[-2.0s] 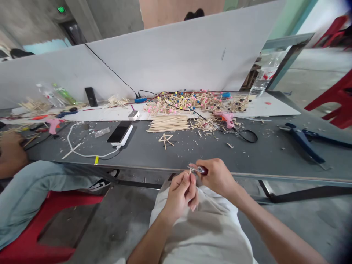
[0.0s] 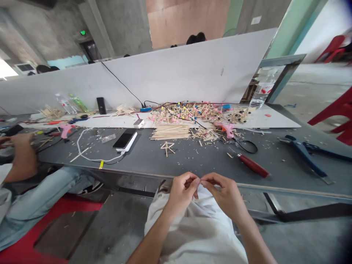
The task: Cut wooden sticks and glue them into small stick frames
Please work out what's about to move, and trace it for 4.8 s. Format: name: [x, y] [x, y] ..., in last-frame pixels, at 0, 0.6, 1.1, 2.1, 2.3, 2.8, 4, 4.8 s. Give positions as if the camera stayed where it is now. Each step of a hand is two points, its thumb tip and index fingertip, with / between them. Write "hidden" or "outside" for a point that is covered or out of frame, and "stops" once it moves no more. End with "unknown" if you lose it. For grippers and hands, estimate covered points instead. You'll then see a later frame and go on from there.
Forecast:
red-handled craft knife: [251, 164] [251, 164] [266, 159] [283, 151] stops
short wooden stick: [200, 181] [200, 155] stops
small wooden stick frame: [168, 147] [168, 147] [169, 147] [179, 144] [180, 145] [181, 144] hidden [181, 145]
pink hot glue gun: [227, 129] [227, 129] [227, 129] [227, 128] [227, 128] [227, 120] [209, 123] [202, 125]
long translucent glue stick: [253, 131] hidden hidden hidden hidden hidden [254, 139] [256, 137]
left hand: [200, 178]/[201, 185] [165, 140]/[166, 141] [168, 142]/[167, 144] [178, 140]/[177, 141] [180, 142]/[179, 143] [180, 142]/[179, 145] [196, 141]/[197, 138] [205, 142]/[204, 144]
right hand: [204, 180]/[202, 184] [227, 153]/[221, 151] [265, 162]/[261, 156] unknown

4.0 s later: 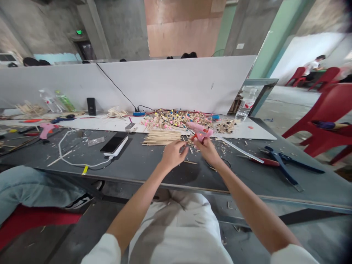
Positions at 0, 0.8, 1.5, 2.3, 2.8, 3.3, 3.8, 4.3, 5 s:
pink hot glue gun: [200, 132] [194, 134] [195, 135] [195, 135] [195, 135] [201, 137] [205, 141] [198, 150] [195, 150]
long translucent glue stick: [240, 150] [241, 149] [239, 146] [239, 149] [239, 150] [239, 157] [244, 147] [239, 151] [236, 150]
left hand: [188, 149]/[189, 146] [196, 151]/[195, 152] [196, 153]/[196, 153] [196, 152]/[194, 155] [196, 153]/[195, 155] [200, 157]/[201, 155] [174, 149]/[172, 153] stops
right hand: [195, 138]/[194, 141] [219, 140]/[218, 141] [217, 139]/[216, 141] [213, 140]/[214, 139] [214, 141]/[215, 140] [195, 144]/[194, 142] [197, 147]/[199, 148] [191, 157]/[189, 150] [191, 158]/[189, 153]

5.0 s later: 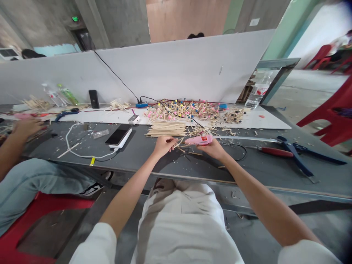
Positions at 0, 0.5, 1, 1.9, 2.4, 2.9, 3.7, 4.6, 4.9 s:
short wooden stick: [196, 154] [196, 154] [196, 154] [196, 154] [196, 154] [196, 154] [196, 143] [194, 142] [194, 145]
pink hot glue gun: [201, 140] [201, 140] [201, 140] [208, 135] [216, 130] stops
long translucent glue stick: [246, 139] [246, 138] [245, 139] [249, 137] [249, 133] [246, 133] [240, 134] [240, 134] [246, 135]
right hand: [196, 148]/[194, 144] [197, 148]/[190, 141] [198, 148]/[189, 142] [200, 141]/[200, 140] [209, 129]/[211, 127] unknown

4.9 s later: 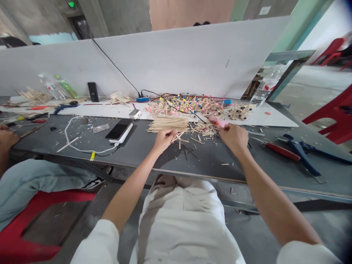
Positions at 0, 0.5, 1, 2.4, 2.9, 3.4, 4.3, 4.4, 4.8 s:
pink hot glue gun: [222, 125] [222, 123] [207, 122] [200, 127] [200, 127] [215, 120] [220, 122] stops
long translucent glue stick: [252, 133] [249, 127] [237, 103] [232, 108] [232, 107] [237, 110] [250, 126] [250, 126] [243, 126]
right hand: [217, 128]/[222, 132] [223, 129]/[226, 127] [204, 128]/[210, 129] [202, 134]/[204, 131] [202, 134]/[204, 132] [208, 126]/[215, 128] [222, 126]/[223, 121] [219, 126]/[219, 124] [198, 143]/[200, 142]

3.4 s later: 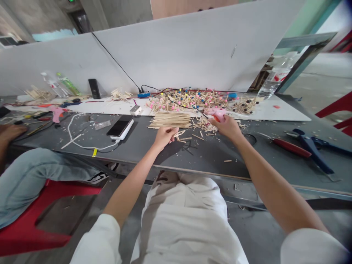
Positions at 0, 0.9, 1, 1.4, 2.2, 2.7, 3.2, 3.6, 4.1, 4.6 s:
short wooden stick: [199, 137] [199, 137] [199, 137] [197, 137] [182, 142] [182, 142] [181, 142] [181, 142] [187, 141] [187, 142]
long translucent glue stick: [242, 103] [256, 120] [256, 120] [249, 120] hidden hidden hidden hidden hidden hidden
left hand: [179, 128]/[176, 136] [179, 128]/[177, 135] [180, 128]/[177, 135] [178, 128]/[176, 135] [178, 127]/[175, 134] [179, 127]/[176, 135] [179, 128]/[177, 135] [177, 126]/[180, 135] [184, 138]/[185, 132] [185, 139]/[184, 131]
right hand: [210, 121]/[218, 123] [225, 120]/[227, 115] [222, 120]/[222, 118] [200, 139]/[202, 138] [185, 141]/[184, 142] [183, 142]/[183, 143] [182, 143]/[183, 143] [183, 143]/[183, 143] [184, 143]/[184, 145] [186, 144]/[185, 142]

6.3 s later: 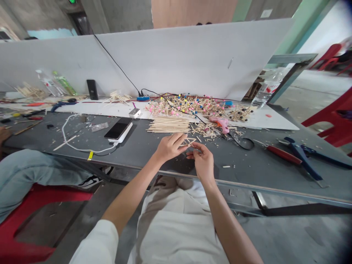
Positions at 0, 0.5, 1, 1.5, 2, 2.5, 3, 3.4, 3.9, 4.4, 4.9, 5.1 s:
left hand: [187, 146]/[188, 138] [189, 133]/[187, 133] [189, 138]/[189, 136] [189, 138]/[188, 137] [188, 139]/[188, 137] [189, 139]/[189, 136] [189, 139]/[188, 138] [190, 138]/[188, 138] [189, 140]/[188, 138] [188, 136]/[189, 136] [187, 140]/[188, 134] [187, 139]/[187, 133]

